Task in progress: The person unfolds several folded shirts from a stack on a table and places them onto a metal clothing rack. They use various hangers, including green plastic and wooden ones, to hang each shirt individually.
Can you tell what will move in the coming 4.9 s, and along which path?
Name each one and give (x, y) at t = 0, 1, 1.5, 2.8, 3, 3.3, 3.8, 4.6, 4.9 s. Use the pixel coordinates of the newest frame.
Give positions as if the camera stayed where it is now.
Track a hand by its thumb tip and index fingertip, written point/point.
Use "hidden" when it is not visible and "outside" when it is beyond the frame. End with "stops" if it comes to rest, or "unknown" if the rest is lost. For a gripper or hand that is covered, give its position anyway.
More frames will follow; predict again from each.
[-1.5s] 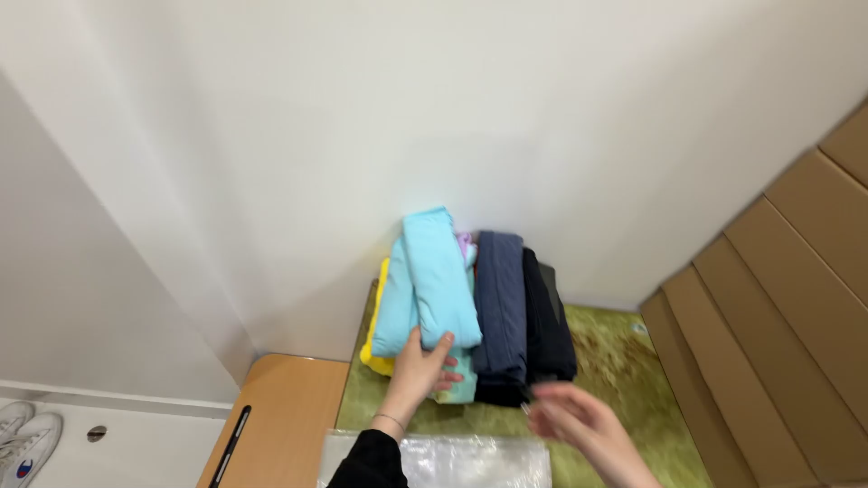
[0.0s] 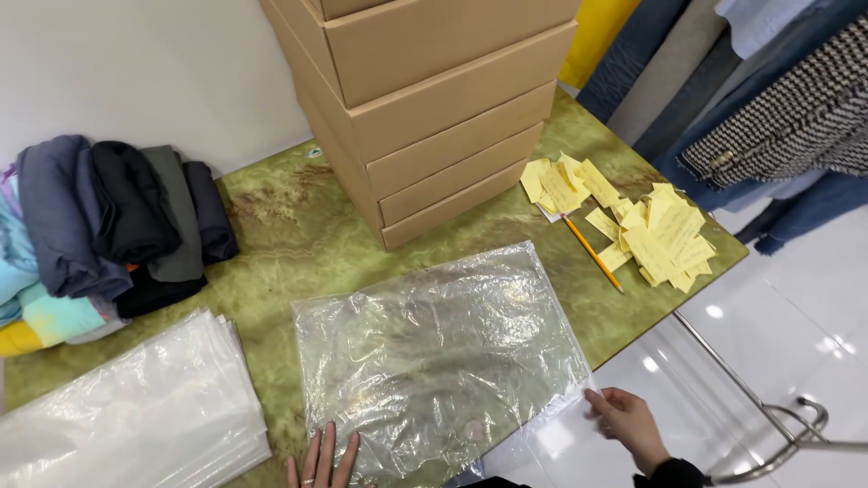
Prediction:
clear plastic zip bag: (437, 359) (443, 331) (427, 342) (436, 322) (439, 312) (435, 321) (424, 324) (443, 307) (465, 307)
left hand: outside/(356, 430) (347, 341)/(317, 310) (471, 245)/(461, 228) (451, 180)/(452, 186) (428, 176)/(430, 182) (411, 287)/(390, 267) (376, 465)/(375, 482) (552, 356)/(526, 327) (513, 362)/(482, 324)
right hand: (585, 390)/(593, 408) (498, 260)/(508, 233) (513, 274)/(520, 266) (578, 349)/(577, 360) (581, 364)/(588, 377) (584, 356)/(587, 371) (486, 335)/(485, 307) (512, 316)/(503, 316) (530, 312)/(532, 313)

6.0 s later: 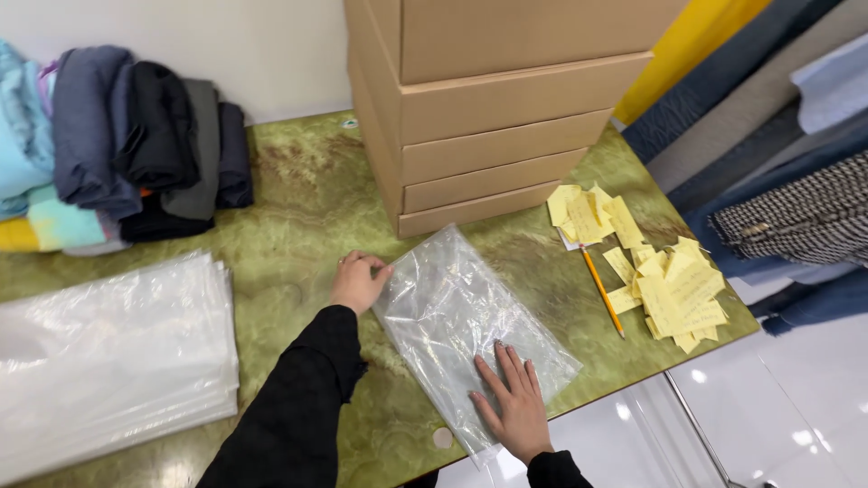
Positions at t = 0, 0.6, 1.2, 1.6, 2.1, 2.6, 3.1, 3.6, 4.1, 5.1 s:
clear plastic zip bag: (464, 332) (463, 337) (460, 341) (460, 344) (458, 342) (460, 346) (471, 343) (473, 349) (440, 358) (152, 343)
left hand: (391, 267)/(384, 270) (371, 311)/(363, 322) (365, 327)/(360, 338) (359, 333)/(361, 339) (360, 330)/(360, 338) (368, 336)/(348, 307) (467, 404)/(460, 351) (388, 323)/(359, 312) (356, 338)/(346, 338) (201, 366)/(126, 335)
right hand: (473, 393)/(476, 355) (505, 383)/(526, 342) (561, 334)/(573, 338) (557, 335)/(567, 347) (541, 347)/(553, 361) (542, 362)/(570, 367) (457, 400)/(479, 362) (532, 418)/(554, 420) (478, 398)/(487, 382) (240, 279)/(269, 251)

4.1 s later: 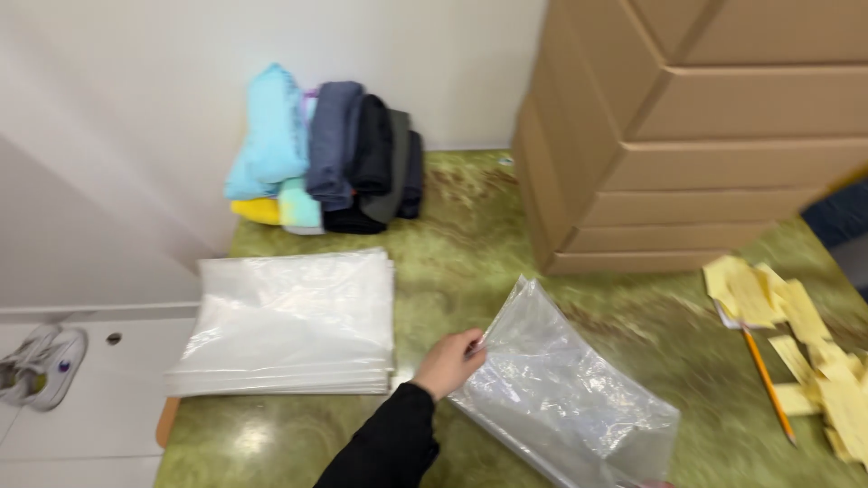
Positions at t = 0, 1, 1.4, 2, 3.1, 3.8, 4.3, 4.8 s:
clear plastic zip bag: (563, 400) (320, 312) (331, 307) (345, 300) hidden hidden hidden hidden
light blue polo shirt: (269, 133) (269, 133) (269, 133) (292, 107) outside outside outside outside
left hand: (489, 355)/(478, 353) (349, 342)/(309, 300) unknown
right hand: (595, 455)/(604, 441) (401, 276)/(424, 258) (287, 152)/(335, 133) (294, 127)/(324, 130) outside outside outside outside

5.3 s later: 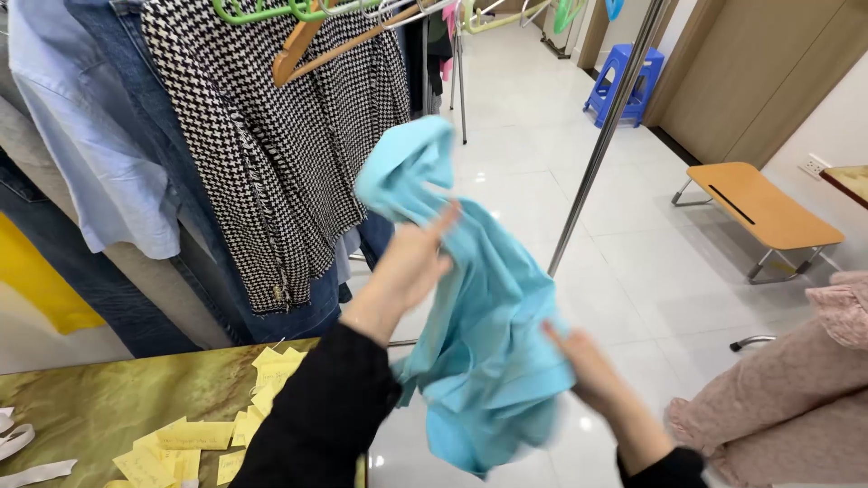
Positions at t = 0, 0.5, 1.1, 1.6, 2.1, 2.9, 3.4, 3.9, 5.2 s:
light blue polo shirt: (481, 312) (525, 372) (522, 354) (522, 307) (401, 231) (345, 172) (385, 299) (393, 303) (499, 341)
green plastic hanger: (278, 8) (278, 8) (278, 8) (278, 8) (278, 8) outside (421, 156) (502, 313) (550, 265)
left hand: (463, 216)/(455, 221) (523, 331)/(494, 298) (467, 230)/(455, 234) (440, 274)/(444, 261) (339, 147)/(354, 153) (312, 146)/(318, 142) (349, 236)/(359, 223) (416, 277)/(424, 253) (393, 254)/(417, 245)
right hand: (541, 322)/(533, 347) (519, 262)/(493, 280) (568, 274)/(564, 285) (465, 222)/(475, 227) (303, 26)/(317, 35) outside (487, 201)/(460, 190) (557, 364)/(536, 351) (703, 300)/(721, 285)

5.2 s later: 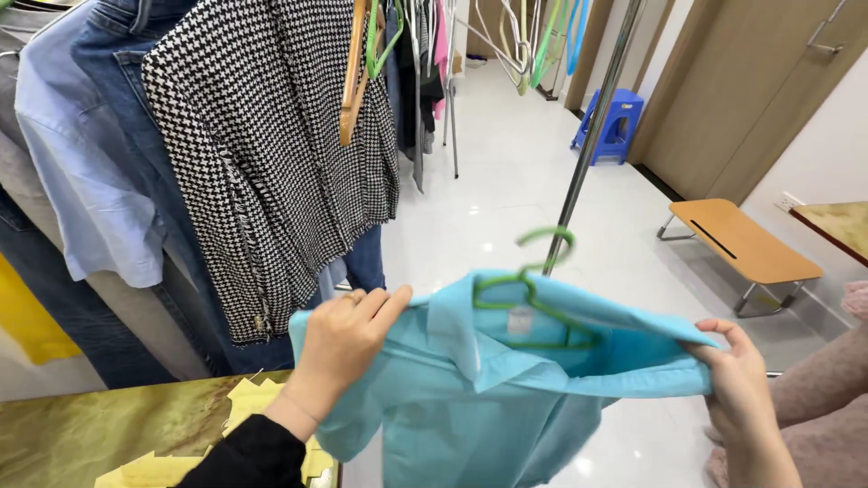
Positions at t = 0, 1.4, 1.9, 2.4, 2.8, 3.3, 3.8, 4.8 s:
light blue polo shirt: (481, 386) (407, 285) (343, 128) (306, 63) (307, 91) (315, 160) stops
green plastic hanger: (532, 309) (396, 250) (320, 45) outside outside hidden hidden hidden
left hand: (378, 299)/(401, 290) (364, 145)/(345, 128) (306, 105)/(275, 80) (230, 91)/(254, 113) (274, 178)/(267, 169) outside unknown
right hand: (684, 343)/(700, 329) (413, 313)/(409, 291) (317, 131)/(314, 133) (247, 9)/(268, 4) (267, 59)/(289, 34) (125, 443)/(121, 441) outside outside

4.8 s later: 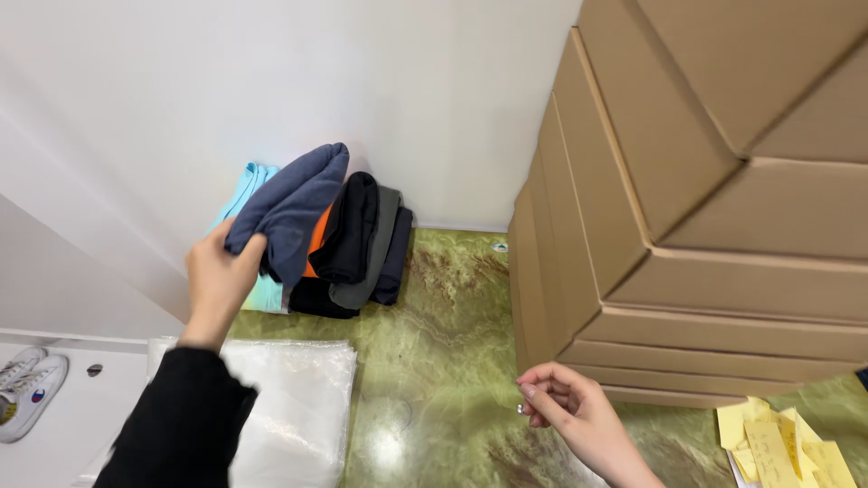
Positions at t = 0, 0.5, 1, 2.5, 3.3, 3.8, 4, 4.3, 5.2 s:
navy blue T-shirt: (292, 210) outside outside hidden hidden hidden hidden hidden hidden
left hand: (255, 239)/(259, 242) outside/(547, 486) outside unknown
right hand: (526, 391)/(520, 390) outside outside outside unknown

